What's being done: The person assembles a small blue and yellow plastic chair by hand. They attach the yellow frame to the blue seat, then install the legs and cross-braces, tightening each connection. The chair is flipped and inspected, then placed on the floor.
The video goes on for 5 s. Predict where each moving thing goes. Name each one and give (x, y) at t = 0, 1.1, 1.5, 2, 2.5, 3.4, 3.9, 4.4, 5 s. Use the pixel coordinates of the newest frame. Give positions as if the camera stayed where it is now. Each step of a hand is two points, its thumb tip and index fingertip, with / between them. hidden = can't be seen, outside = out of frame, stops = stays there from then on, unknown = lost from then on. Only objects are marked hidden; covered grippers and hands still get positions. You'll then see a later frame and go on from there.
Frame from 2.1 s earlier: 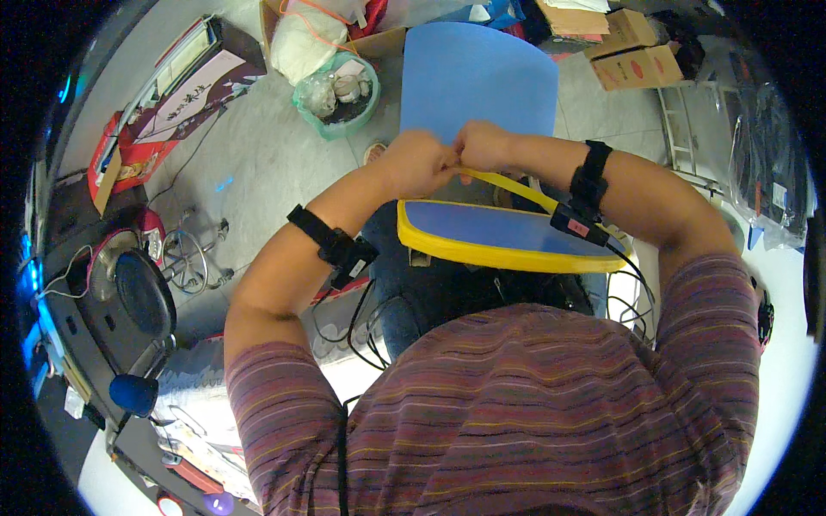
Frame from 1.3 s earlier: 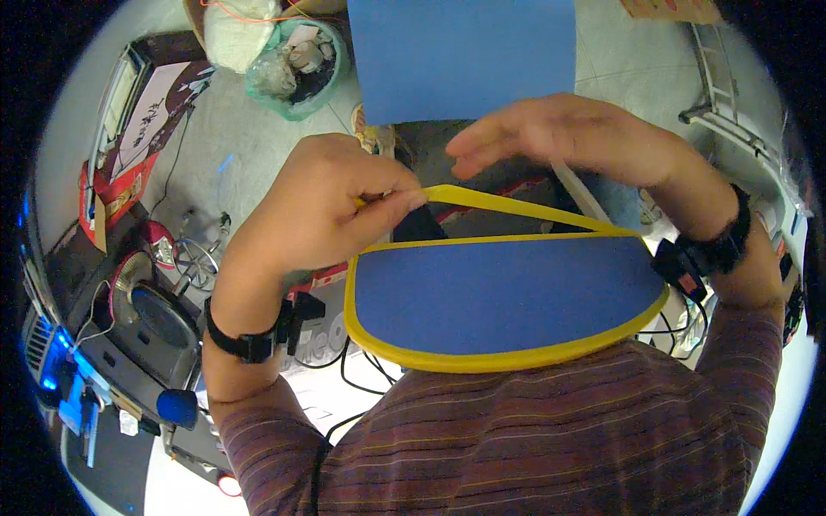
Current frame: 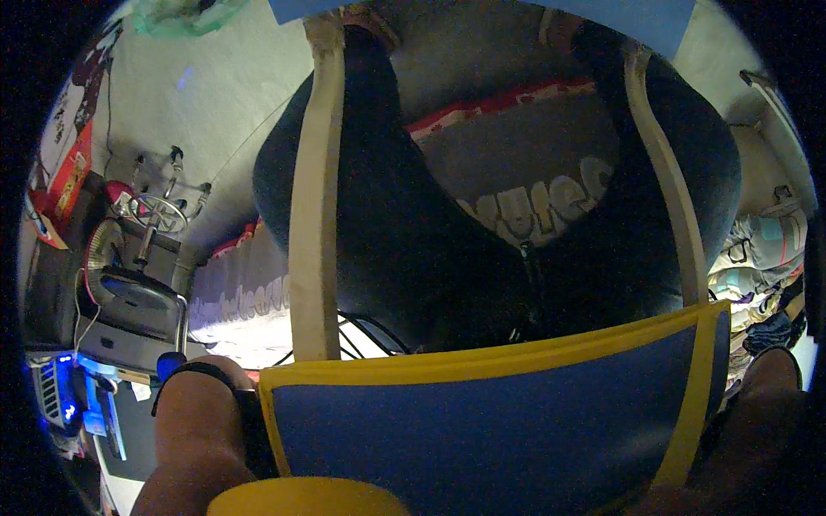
roll of yellow tape: (307, 498) (303, 488) (289, 489) (252, 482) (236, 158) outside outside stops
strip of yellow tape: (694, 406) (688, 406) (687, 409) (664, 442) (596, 395) (666, 324) (663, 261) (672, 276) (626, 281)
left hand: outside (327, 472)/outside (302, 471)/outside (325, 492)/outside unknown

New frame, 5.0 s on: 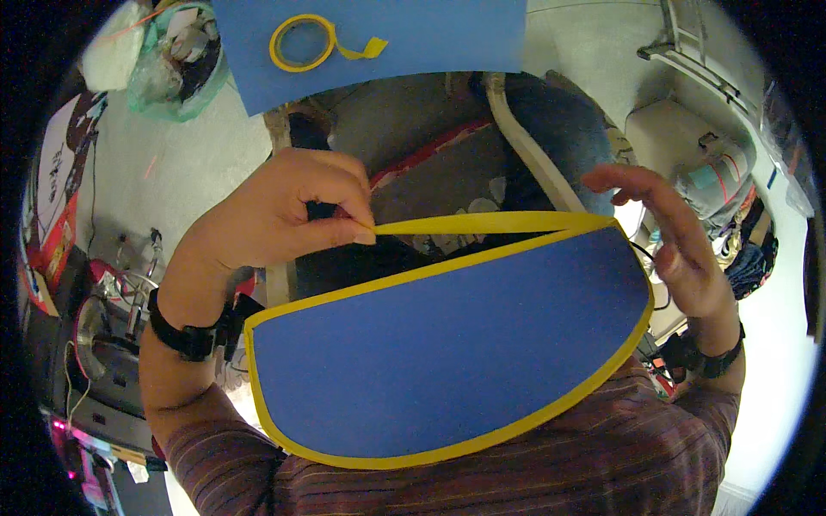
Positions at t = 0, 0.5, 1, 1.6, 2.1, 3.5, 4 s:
small blue chair with yellow edging: (452, 346) (452, 346) (452, 346) (452, 346) (452, 346) (457, 316) (465, 293)
strip of yellow tape: (490, 222) (470, 252) (456, 263) (448, 267) hidden hidden hidden
left hand: (361, 235)/(356, 226) (360, 288)/(356, 280) (358, 293)/(354, 282) (348, 316)/(363, 288) (313, 342)/(355, 296) (295, 376)/(270, 347) (297, 317)/(282, 322)
right hand: (671, 262)/(603, 166) (576, 207)/(514, 177) (562, 198)/(501, 212) (560, 209)/(505, 216) (558, 217)/(501, 214) (220, 314)/(266, 261) (231, 262)/(292, 262)

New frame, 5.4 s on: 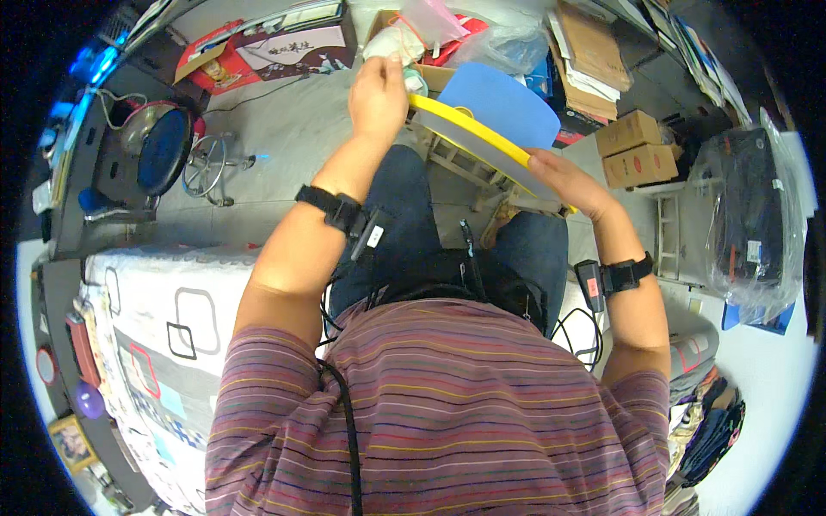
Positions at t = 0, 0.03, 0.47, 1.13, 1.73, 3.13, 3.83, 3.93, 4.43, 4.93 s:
left hand: (412, 66)/(405, 76) (392, 68)/(395, 83) (461, 145)/(461, 139) (505, 148)/(508, 137) (452, 139)/(452, 129) (470, 164)/(475, 157) (468, 166)/(477, 163) (465, 149)/(474, 141) (436, 130)/(441, 129) (457, 133)/(462, 116)
right hand: (528, 156)/(517, 161) (520, 161)/(516, 160) (507, 160)/(521, 158) (504, 151)/(515, 152) (504, 150)/(517, 151) (500, 147)/(512, 157) (511, 139)/(510, 154) (512, 141)/(511, 155) (502, 159)/(515, 164) (497, 177)/(513, 174)

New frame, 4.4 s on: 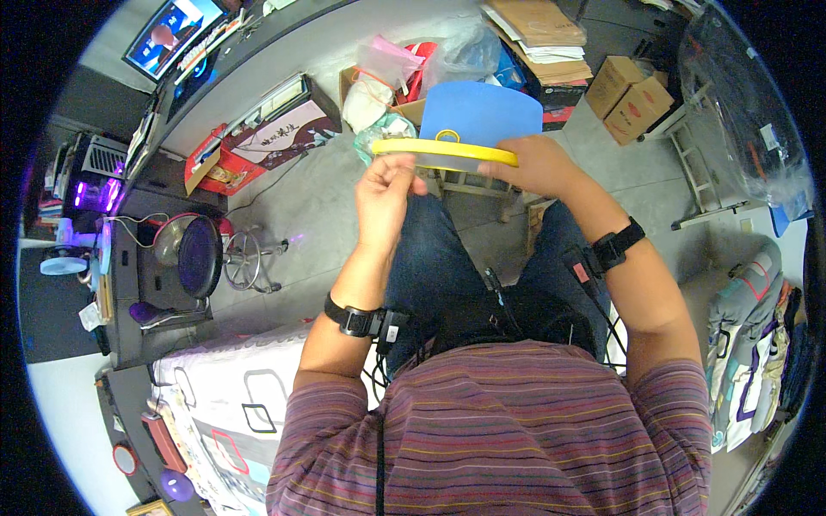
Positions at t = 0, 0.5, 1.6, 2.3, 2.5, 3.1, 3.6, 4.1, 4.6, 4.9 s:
small blue chair with yellow edging: (462, 151) (471, 160) (472, 173) (484, 162) (484, 161) (464, 156) (483, 148) (482, 147) (506, 142) (520, 146)
left hand: (411, 166)/(417, 162) (429, 161)/(428, 143) (436, 181)/(414, 156) (454, 173)/(421, 154) (456, 171)/(424, 140) (378, 133)/(412, 137) (407, 138)/(432, 143) (395, 131)/(406, 134) (498, 142)/(476, 141) (489, 142)/(469, 137)
right hand: (482, 166)/(502, 164) (487, 184)/(503, 174) (493, 198)/(495, 176) (515, 132)/(497, 169) (542, 90)/(490, 117) (541, 158)/(546, 160) (560, 147)/(558, 153) (557, 143)/(555, 144) (591, 118)/(555, 130) (586, 150)/(565, 144)

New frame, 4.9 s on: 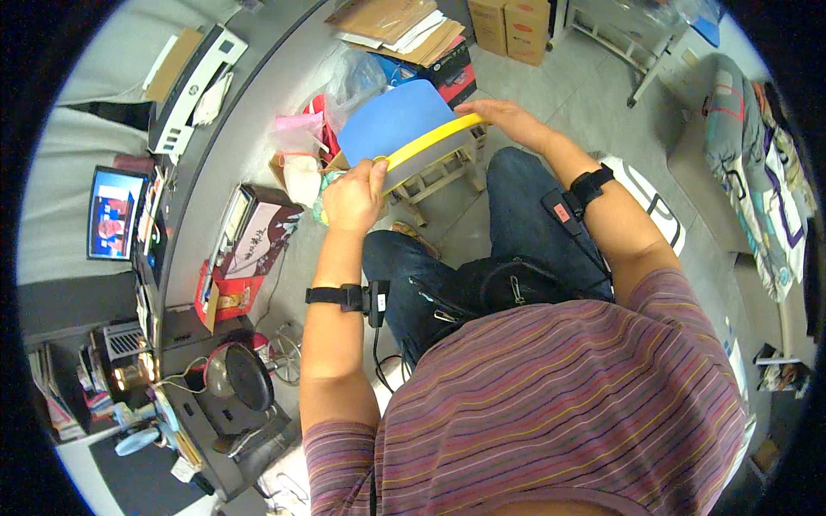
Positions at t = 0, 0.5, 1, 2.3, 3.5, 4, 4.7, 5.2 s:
left hand: (386, 165)/(373, 169) (436, 145)/(417, 136) (426, 137)/(418, 127) (418, 123)/(404, 142) stops
right hand: (472, 108)/(456, 114) (468, 147)/(457, 110) (445, 133)/(437, 115) (458, 174)/(458, 155) (452, 175)/(449, 151) (453, 176)/(465, 150) (440, 185)/(439, 170) (420, 177)/(401, 166)

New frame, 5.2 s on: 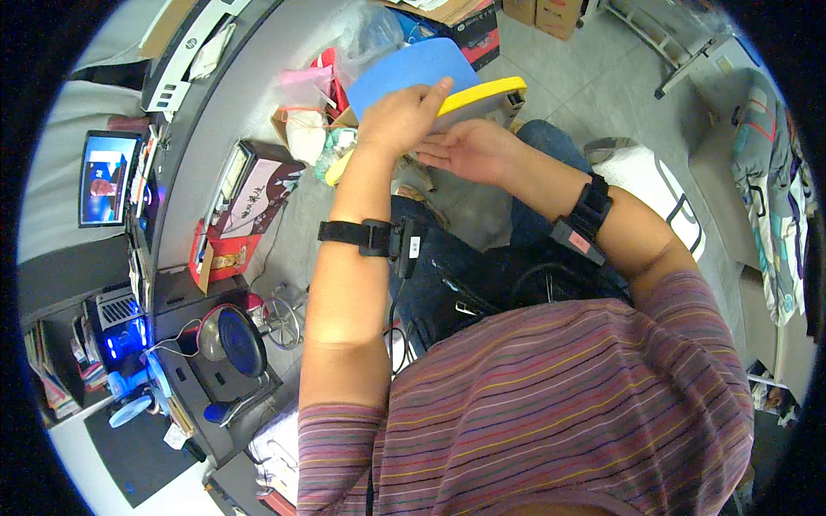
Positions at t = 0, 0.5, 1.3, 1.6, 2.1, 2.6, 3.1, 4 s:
small blue chair with yellow edging: (436, 114) (436, 115) (401, 136) stops
left hand: (447, 82)/(429, 103) (448, 84)/(430, 104) (438, 171)/(431, 177) (469, 169)/(463, 176) (434, 154)/(430, 152) (424, 172)/(429, 174) (400, 162)/(402, 166) (412, 160)/(409, 163)
right hand: (442, 140)/(420, 127) (454, 143)/(438, 126) (425, 134)/(416, 94) (423, 137)/(445, 108) stops

